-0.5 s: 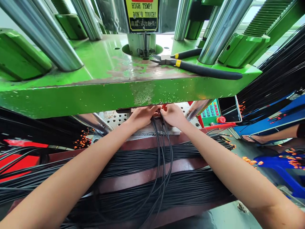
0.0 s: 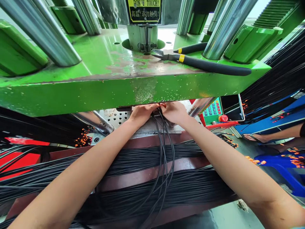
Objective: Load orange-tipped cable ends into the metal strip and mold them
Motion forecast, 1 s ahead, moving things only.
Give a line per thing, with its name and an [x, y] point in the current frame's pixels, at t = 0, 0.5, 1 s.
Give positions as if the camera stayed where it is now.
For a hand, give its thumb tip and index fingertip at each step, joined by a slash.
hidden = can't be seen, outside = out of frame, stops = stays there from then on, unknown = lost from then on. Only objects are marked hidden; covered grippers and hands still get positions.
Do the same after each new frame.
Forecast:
bunch of orange-tipped black cables: [163, 139] [159, 138] [157, 137]
left hand: [152, 109]/[159, 107] [142, 112]/[153, 109] [136, 113]/[145, 106]
right hand: [161, 105]/[162, 110] [161, 107]/[152, 106] [153, 102]/[150, 102]

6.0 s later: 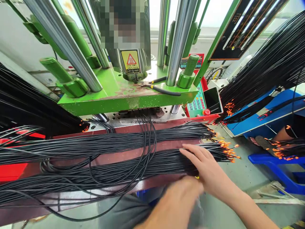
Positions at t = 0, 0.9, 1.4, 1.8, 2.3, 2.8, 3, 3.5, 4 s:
bunch of orange-tipped black cables: hidden hidden [187, 150] [186, 150] [193, 144] [204, 198] [180, 180] [180, 185] [169, 181]
left hand: [204, 208]/[196, 171] [148, 155]/[151, 154] [150, 157]/[151, 155] [150, 157]/[152, 157] [144, 155]/[145, 153] outside/[202, 219] [191, 193]/[192, 202] [184, 188]/[186, 199] [174, 162]/[177, 173]
right hand: [185, 177]/[181, 155] [169, 164]/[167, 148] [156, 148]/[155, 148] [157, 152]/[159, 152] [206, 144]/[200, 140] [201, 162]/[193, 159] [183, 173]/[170, 169] [174, 145]/[165, 147] [168, 157]/[157, 151]

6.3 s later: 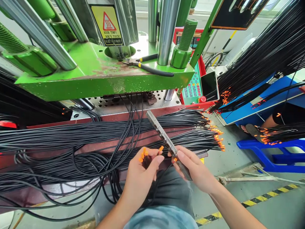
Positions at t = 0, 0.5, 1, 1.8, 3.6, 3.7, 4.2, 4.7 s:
slotted metal strip: [168, 142] [163, 142] [164, 142] [165, 143] [162, 147] [161, 149] [161, 149] [160, 146]
bunch of orange-tipped black cables: [150, 165] [155, 168] [150, 168] [153, 168] [156, 171] [156, 172] [156, 173] [155, 166]
left hand: [161, 155]/[158, 155] [164, 157]/[163, 164] [155, 147]/[156, 155] [160, 155]/[157, 158] [150, 150]/[147, 157] [152, 150]/[149, 157] [154, 152]/[151, 159] [144, 149]/[148, 151]
right hand: [177, 150]/[169, 156] [173, 150]/[169, 158] [174, 150]/[171, 159] [175, 150]/[171, 159] [173, 156]/[171, 165] [173, 157]/[170, 166] [171, 160]/[170, 168] [168, 152]/[168, 161]

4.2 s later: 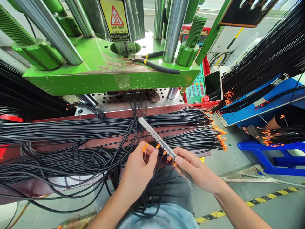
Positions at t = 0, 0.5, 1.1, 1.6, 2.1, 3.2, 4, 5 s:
slotted metal strip: [164, 146] [163, 143] [163, 148] [162, 150] [165, 145] [164, 149] [174, 141] [167, 137]
slotted metal strip: hidden hidden [135, 91] [135, 91] [135, 91] [135, 91] [135, 91] [125, 92]
bunch of orange-tipped black cables: [159, 169] [157, 163] [159, 165] [158, 166] [158, 163] [159, 165] [167, 157] [161, 151]
left hand: [157, 149]/[154, 156] [146, 146]/[150, 148] [151, 148]/[151, 141] [153, 149]/[152, 152] [142, 142]/[145, 143] [150, 147]/[151, 149] [141, 120]/[134, 116] [143, 116]/[144, 118]
right hand: [174, 157]/[172, 165] [171, 150]/[170, 158] [170, 154]/[169, 161] [169, 156]/[168, 162] [171, 152]/[169, 157] [172, 155]/[169, 161] [178, 143]/[176, 152] [132, 89]/[132, 90]

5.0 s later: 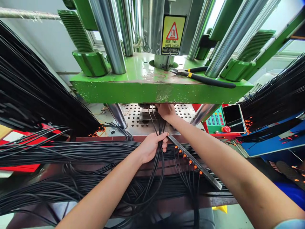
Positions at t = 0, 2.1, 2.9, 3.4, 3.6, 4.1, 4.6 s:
slotted metal strip: [149, 105] [153, 113] [167, 129] [170, 133] stops
bunch of orange-tipped black cables: [160, 135] [172, 146] [167, 169] [171, 172] [172, 173] [173, 172] [180, 177]
left hand: [170, 133]/[170, 135] [180, 143]/[184, 147] [178, 182]/[181, 187] [180, 186]/[182, 192] [183, 188]/[183, 194] [185, 188]/[188, 194] [187, 193]/[192, 202]
right hand: [155, 103]/[154, 104] [173, 101]/[170, 107] [184, 135]/[182, 132] [179, 141]/[173, 146] [179, 141]/[176, 146] [182, 138]/[174, 141] [173, 147]/[175, 148]

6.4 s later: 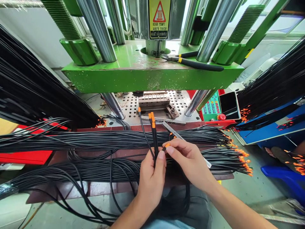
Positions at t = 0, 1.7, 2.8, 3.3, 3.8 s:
slotted metal strip: [183, 141] [189, 147] [154, 97] [155, 99] [157, 98]
bunch of orange-tipped black cables: [155, 145] [123, 131] stops
bunch of orange-tipped black cables: hidden [182, 164] [170, 112] stops
left hand: [163, 151]/[164, 156] [110, 107]/[95, 94] [140, 94]/[138, 96] [142, 94]/[143, 97] [146, 100]/[149, 96]
right hand: [166, 147]/[163, 148] [205, 166]/[202, 158] unknown

